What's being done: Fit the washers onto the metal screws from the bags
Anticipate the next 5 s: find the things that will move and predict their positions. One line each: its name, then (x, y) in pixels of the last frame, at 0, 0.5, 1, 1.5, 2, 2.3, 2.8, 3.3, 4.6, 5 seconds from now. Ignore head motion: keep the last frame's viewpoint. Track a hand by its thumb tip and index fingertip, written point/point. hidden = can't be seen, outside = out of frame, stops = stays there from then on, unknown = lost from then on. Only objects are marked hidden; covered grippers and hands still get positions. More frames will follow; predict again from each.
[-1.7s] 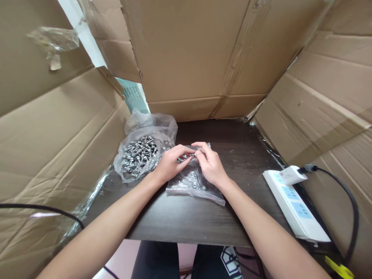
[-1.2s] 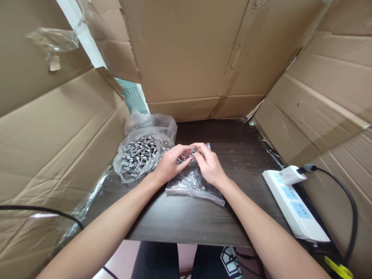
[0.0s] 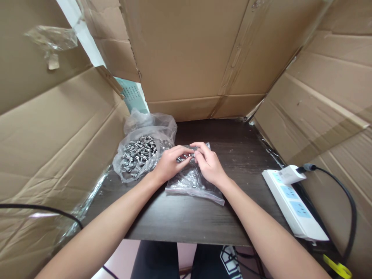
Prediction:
left hand: (191, 157)/(194, 154) (191, 157)/(195, 153) (191, 157)/(193, 154) (190, 157)/(194, 148) (190, 157)/(194, 148) (191, 158)/(195, 148) (192, 159)/(196, 148) (193, 159)/(195, 145) (192, 156)/(191, 137) (193, 157)/(191, 139)
right hand: (196, 153)/(190, 147) (196, 152)/(190, 147) (195, 152)/(189, 147) (195, 152)/(190, 148) (194, 151)/(190, 145) (192, 153)/(190, 146) (193, 153)/(189, 147) (193, 154)/(191, 142) stops

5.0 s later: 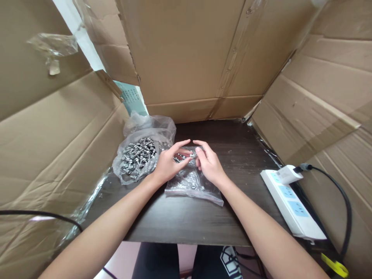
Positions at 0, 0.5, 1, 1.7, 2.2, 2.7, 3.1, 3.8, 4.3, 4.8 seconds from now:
left hand: (191, 158)/(190, 141) (191, 159)/(190, 142) (191, 157)/(189, 144) (191, 159)/(191, 147) stops

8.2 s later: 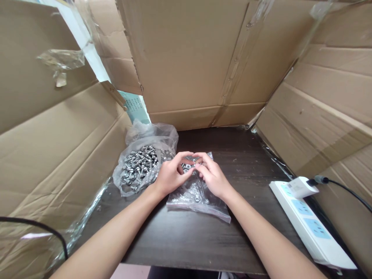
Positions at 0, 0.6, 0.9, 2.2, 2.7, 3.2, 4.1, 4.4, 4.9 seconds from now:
metal screw with washers: (194, 166) (194, 166) (196, 168) (193, 165) (192, 165) (170, 155) hidden hidden hidden
left hand: (192, 169)/(192, 156) (193, 170)/(192, 156) (193, 170)/(193, 155) (192, 168)/(191, 152) (192, 167)/(194, 164) (169, 158)/(171, 152) (185, 160)/(185, 164) (183, 162)/(183, 169) (189, 166)/(190, 167)
right hand: (196, 164)/(191, 159) (196, 163)/(191, 159) (196, 161)/(191, 159) (196, 163)/(191, 156) (196, 162)/(191, 156) (195, 168)/(191, 168) (196, 173)/(190, 172) (196, 172)/(193, 173) (192, 167)/(192, 163)

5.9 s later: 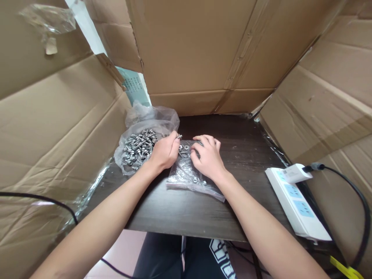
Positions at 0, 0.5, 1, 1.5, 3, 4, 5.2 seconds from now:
metal screw: (179, 137) (188, 143) (190, 149) (189, 147) (189, 147) (191, 149) (191, 145)
left hand: (178, 138)/(179, 144) (186, 146)/(186, 148) (190, 151)/(189, 153) (189, 149)/(185, 156) (188, 148)/(184, 155) (190, 152)/(192, 151) (188, 149)/(190, 146)
right hand: (193, 152)/(189, 151) (195, 158)/(191, 159) (194, 149)/(192, 149) (192, 150)/(188, 148) (192, 151)/(188, 138) (193, 149)/(191, 147) (190, 149)/(191, 145)

